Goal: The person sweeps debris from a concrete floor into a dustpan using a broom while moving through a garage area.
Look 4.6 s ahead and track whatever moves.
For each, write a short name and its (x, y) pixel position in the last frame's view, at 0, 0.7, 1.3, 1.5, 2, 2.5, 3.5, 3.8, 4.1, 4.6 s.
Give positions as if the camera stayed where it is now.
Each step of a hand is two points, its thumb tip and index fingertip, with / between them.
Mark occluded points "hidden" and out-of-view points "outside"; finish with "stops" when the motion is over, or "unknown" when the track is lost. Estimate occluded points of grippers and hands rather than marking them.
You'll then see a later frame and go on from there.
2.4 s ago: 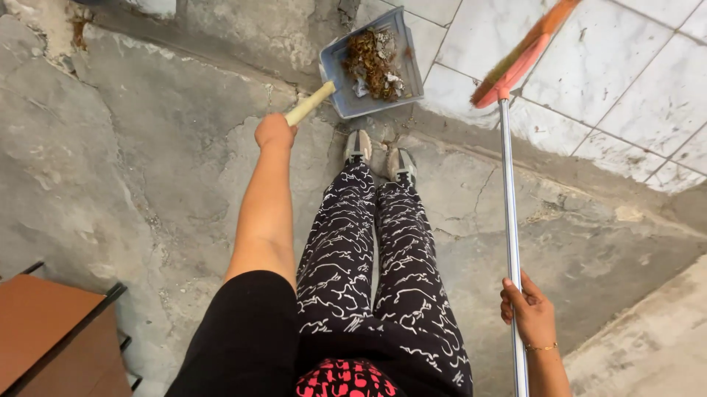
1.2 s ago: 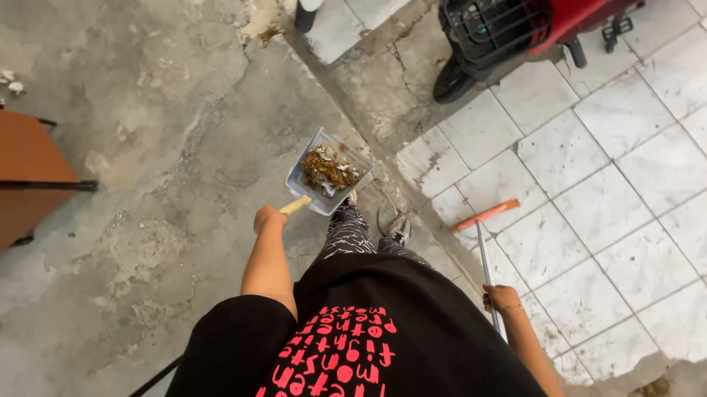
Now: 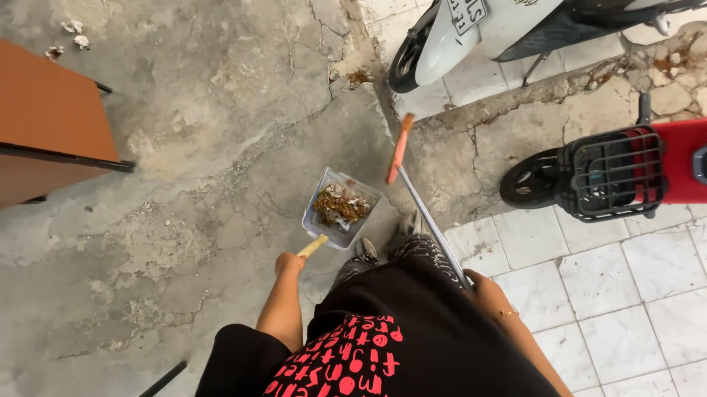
blue-grey dustpan with yellow handle: (340, 210) (313, 125) (301, 71) (301, 66) (311, 48) (315, 36) outside outside outside outside
orange broom with silver handle: (412, 191) (395, 43) (372, 13) (381, 3) outside outside outside outside outside outside
left hand: (306, 254)/(294, 262) (296, 181)/(284, 195) (266, 113)/(252, 123) (260, 107)/(248, 117) (272, 87)/(257, 98) (277, 75)/(266, 88) (247, 14)/(237, 25) outside outside outside
right hand: (461, 288)/(466, 270) (441, 94)/(435, 94) (412, 59)/(413, 60) (416, 55)/(421, 50) (420, 41)/(424, 41) (439, 29)/(442, 32) (411, 11)/(418, 13) (376, 6)/(388, 2) (339, 1)/(356, 2) outside

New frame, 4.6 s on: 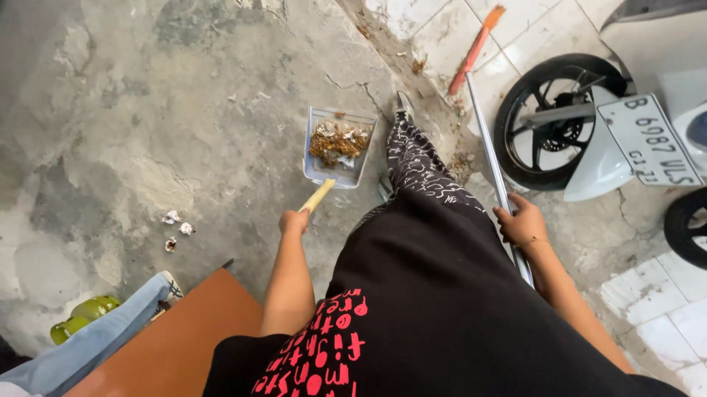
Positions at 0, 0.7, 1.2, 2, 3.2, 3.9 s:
blue-grey dustpan with yellow handle: (338, 149) (319, 87) (298, 36) outside outside outside
orange broom with silver handle: (479, 116) outside outside outside outside outside
left hand: (310, 206)/(305, 221) (283, 152)/(275, 176) (253, 102)/(248, 120) (186, 46)/(180, 63) outside outside
right hand: (496, 210)/(507, 194) outside (432, 60)/(431, 61) outside outside (297, 5)/(309, 5)

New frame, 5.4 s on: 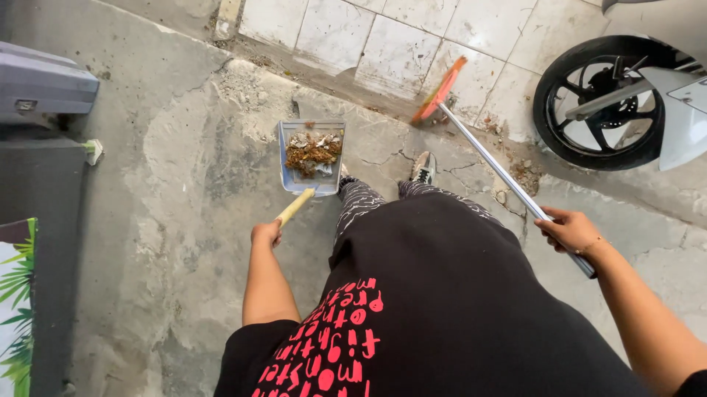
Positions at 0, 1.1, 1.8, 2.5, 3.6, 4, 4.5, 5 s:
blue-grey dustpan with yellow handle: (312, 159) (333, 168) (342, 153) (360, 135) (403, 58) (420, 57) (442, 61) (444, 67)
orange broom with silver handle: (470, 138) (431, 107) (443, 115) (528, 139) (480, 106) (513, 55) (491, 111) (501, 114)
left hand: (281, 217)/(280, 228) (307, 222)/(306, 233) (309, 204)/(308, 216) (316, 180)/(314, 192) (344, 82)/(329, 90) (371, 69)/(359, 70) (397, 68)/(389, 65) (395, 66)/(389, 62)
right hand: (536, 222)/(537, 211) (484, 179)/(482, 167) (496, 186)/(493, 174) (577, 229)/(571, 221) (463, 188)/(462, 191) (486, 145)/(486, 146) (460, 187)/(460, 189) (467, 227)/(478, 224)

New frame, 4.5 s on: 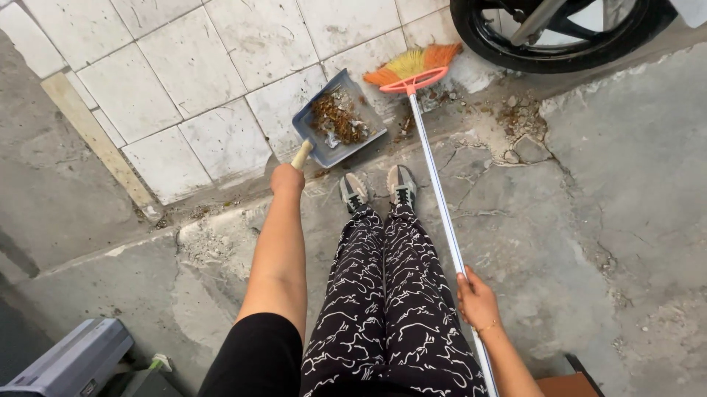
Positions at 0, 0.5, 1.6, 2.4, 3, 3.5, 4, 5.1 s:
blue-grey dustpan with yellow handle: (336, 120) (344, 119) (349, 122) (344, 125) (333, 134) (326, 138) (327, 136) (319, 138)
orange broom with silver handle: (426, 149) (440, 146) (408, 166) (412, 172) (424, 155) (374, 178) (460, 146) (363, 171)
left hand: (300, 171)/(292, 172) (298, 167)/(290, 166) (306, 168)/(300, 163) (297, 169)/(293, 166) (290, 185)/(282, 180) (286, 187)/(274, 186) (288, 188)/(274, 186) (292, 187)/(275, 184)
right hand: (458, 276)/(461, 264) (501, 336)/(511, 313) (463, 314)/(469, 291) (461, 324)/(467, 302) (489, 329)/(497, 303) (446, 327)/(452, 303) (508, 297)/(517, 271) (449, 308)/(448, 281)

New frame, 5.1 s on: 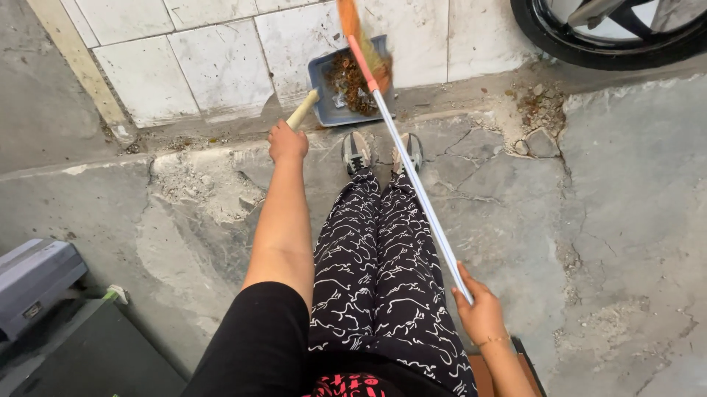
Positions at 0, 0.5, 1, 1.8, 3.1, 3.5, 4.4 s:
orange broom with silver handle: (393, 132) (386, 144) (381, 151) (437, 185) (474, 208) (467, 221) (433, 231)
left hand: (303, 134)/(284, 127) (337, 126)/(324, 124) (385, 151)/(388, 153) (363, 93)/(367, 105) (337, 109)/(313, 98) (359, 112)/(339, 104) (364, 102)/(354, 104)
right hand: (455, 289)/(460, 263) (460, 333)/(463, 300) (437, 329)/(451, 297) (521, 358)/(527, 334) (555, 378)/(563, 361) (549, 378)/(558, 361) (533, 381)/(537, 368)

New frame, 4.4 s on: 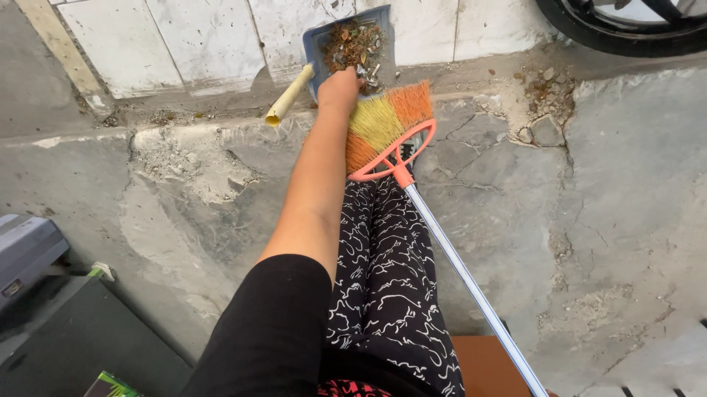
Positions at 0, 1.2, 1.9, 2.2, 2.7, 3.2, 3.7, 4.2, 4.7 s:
blue-grey dustpan with yellow handle: (347, 55) (347, 55) (347, 55) (347, 55) (345, 62) (246, 48) (205, 81) (235, 92) (214, 92)
orange broom with silver handle: (429, 218) (468, 193) (482, 212) (500, 214) (482, 182) (407, 136) (349, 147) (353, 144) (349, 126)
left hand: (361, 79)/(350, 81) (347, 86)/(336, 73) (319, 70)/(314, 36) (298, 88)/(291, 54) (284, 123)/(278, 118) (256, 162)/(259, 169) (245, 185)/(250, 190) (258, 195)/(265, 199) (245, 199)/(254, 203)
right hand: (521, 372)/(526, 358) (506, 367)/(506, 359) (505, 365)/(500, 360) (502, 368)/(500, 358) (489, 370)/(486, 349) (454, 297)/(444, 281) (414, 241)/(415, 228) (424, 239)/(423, 223) (454, 212)/(458, 196)

